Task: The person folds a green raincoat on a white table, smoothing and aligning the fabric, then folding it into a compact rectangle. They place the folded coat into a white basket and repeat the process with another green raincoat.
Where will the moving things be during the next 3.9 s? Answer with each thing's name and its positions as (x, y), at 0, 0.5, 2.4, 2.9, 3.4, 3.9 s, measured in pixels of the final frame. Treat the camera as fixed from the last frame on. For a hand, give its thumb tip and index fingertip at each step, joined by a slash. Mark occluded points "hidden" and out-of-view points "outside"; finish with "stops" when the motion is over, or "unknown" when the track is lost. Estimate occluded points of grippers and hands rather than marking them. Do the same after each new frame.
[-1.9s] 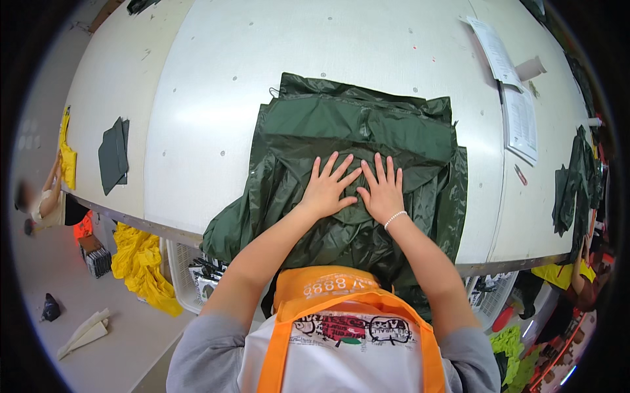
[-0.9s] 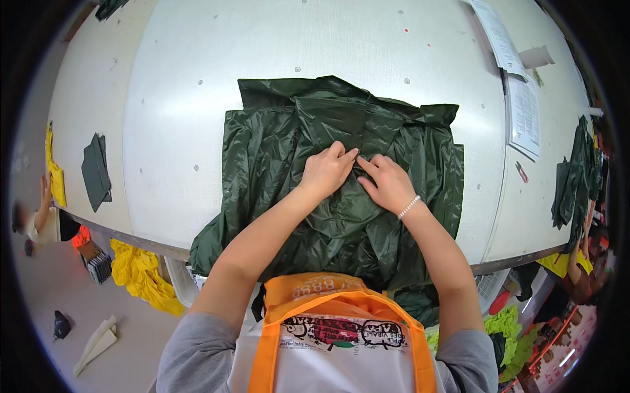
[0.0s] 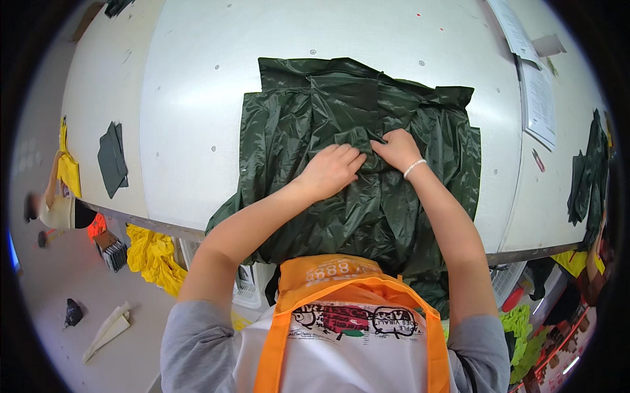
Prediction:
dark green raincoat: (356, 177) (358, 177) (357, 171) (357, 168) (360, 160) (353, 158)
left hand: (355, 179)/(360, 160) (357, 162)/(359, 147) (356, 116)/(359, 105) (357, 98)/(353, 91) (354, 63)/(352, 59) (320, 60)/(321, 55)
right hand: (372, 145)/(384, 147) (366, 145)/(373, 140) (368, 121)/(373, 113) (376, 102)/(376, 96) (376, 107)/(373, 94) (374, 70)/(383, 71)

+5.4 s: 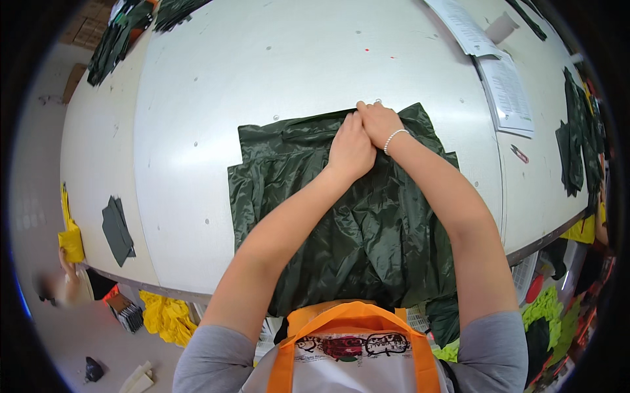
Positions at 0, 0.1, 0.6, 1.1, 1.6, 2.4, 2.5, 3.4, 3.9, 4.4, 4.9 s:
dark green raincoat: (346, 206) (346, 204) (355, 207) (359, 205) (364, 205) (346, 212) (349, 212) (299, 259) (305, 254) (300, 258) (295, 264)
pink thread snips: (520, 153) (520, 153) (520, 153) (520, 153) (520, 153) (510, 157) (508, 155) (215, 198) (235, 204) (222, 212) (205, 234)
left hand: (371, 145)/(363, 119) (375, 151)/(364, 121) (388, 145)/(378, 129) (396, 129)/(383, 126) (343, 120)/(336, 124) (255, 183)/(242, 185) (257, 176)/(251, 175) (263, 195)/(262, 191) (262, 181)/(261, 181) (257, 184)/(258, 182) (262, 189)/(250, 192)
right hand: (363, 120)/(364, 111) (364, 121)/(359, 101) (382, 137)/(359, 103) (398, 126)/(399, 122) (405, 125)/(408, 125) (512, 162)/(514, 160) (507, 159)/(509, 155) (261, 179)/(261, 174) (279, 166)/(286, 155) (267, 179)/(271, 166) (263, 187)/(270, 171)

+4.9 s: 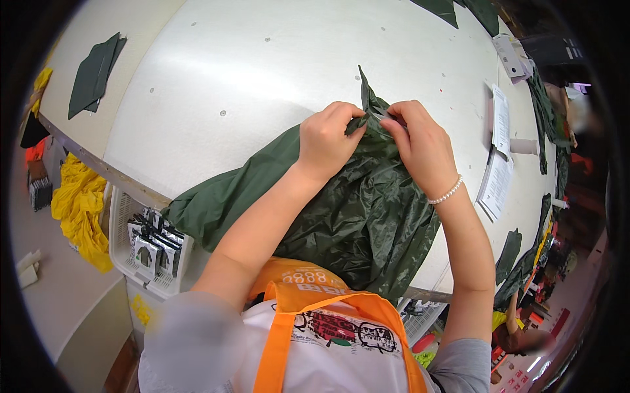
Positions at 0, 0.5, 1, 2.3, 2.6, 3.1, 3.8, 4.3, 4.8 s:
pink thread snips: (390, 118) (367, 111) (368, 113) (345, 112) (381, 107) (431, 164) (468, 140) (457, 147) (460, 150)
left hand: (361, 121)/(357, 116) (360, 131)/(362, 122) (363, 129)/(363, 120) (360, 135)/(362, 126) (345, 113)/(345, 110) (332, 100)/(332, 95) (358, 129)/(361, 128) (360, 131)/(359, 130) (363, 126)/(360, 128)
right hand: (384, 122)/(396, 116) (382, 119)/(396, 115) (385, 118)/(399, 113) (386, 119)/(398, 112) (388, 117)/(398, 109) (413, 163)/(415, 163) (384, 114)/(386, 111) (379, 126)/(383, 117) (383, 132)/(392, 126)

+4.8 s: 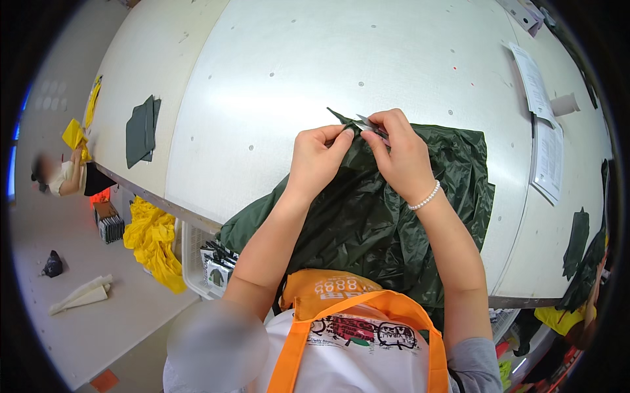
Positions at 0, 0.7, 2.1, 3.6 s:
dark green raincoat: (372, 211) (404, 198) (438, 207) (426, 199)
pink thread snips: (374, 130) (459, 142) (525, 171) (525, 191)
left hand: (348, 133)/(352, 135) (312, 109)/(299, 90) (475, 168)/(482, 164) (439, 187)/(430, 173)
right hand: (365, 133)/(375, 125) (450, 147)/(459, 141) (500, 168)/(494, 173) (515, 190)/(523, 189)

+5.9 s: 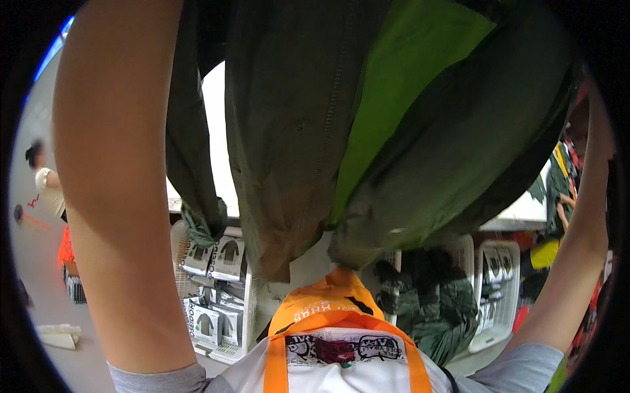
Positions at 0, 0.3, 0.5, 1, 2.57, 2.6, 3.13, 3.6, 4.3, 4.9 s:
dark green raincoat: hidden (340, 75) (333, 106) (311, 142) (350, 143) (350, 143) (349, 145) (342, 147) (347, 134) (353, 150)

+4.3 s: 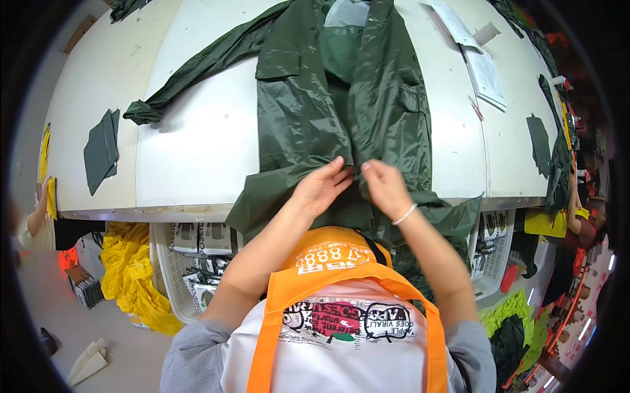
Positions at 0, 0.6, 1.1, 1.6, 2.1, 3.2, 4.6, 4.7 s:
dark green raincoat: (343, 108) (350, 121) (351, 120) (348, 123) (349, 127) (341, 127) (335, 126) (334, 124)
left hand: (335, 158)/(341, 159) (357, 164)/(358, 165) (356, 166)/(356, 168) (345, 172)/(347, 173) (342, 179)/(342, 179) (338, 240)/(343, 248) (248, 154)/(252, 169) (255, 157)/(262, 176)
right hand: (370, 162)/(372, 174) (380, 183)/(385, 191) (354, 190)/(362, 190) (361, 196)/(360, 198) (355, 190)/(353, 189) (357, 145)/(353, 140) (404, 187)/(405, 194) (395, 192)/(397, 198)

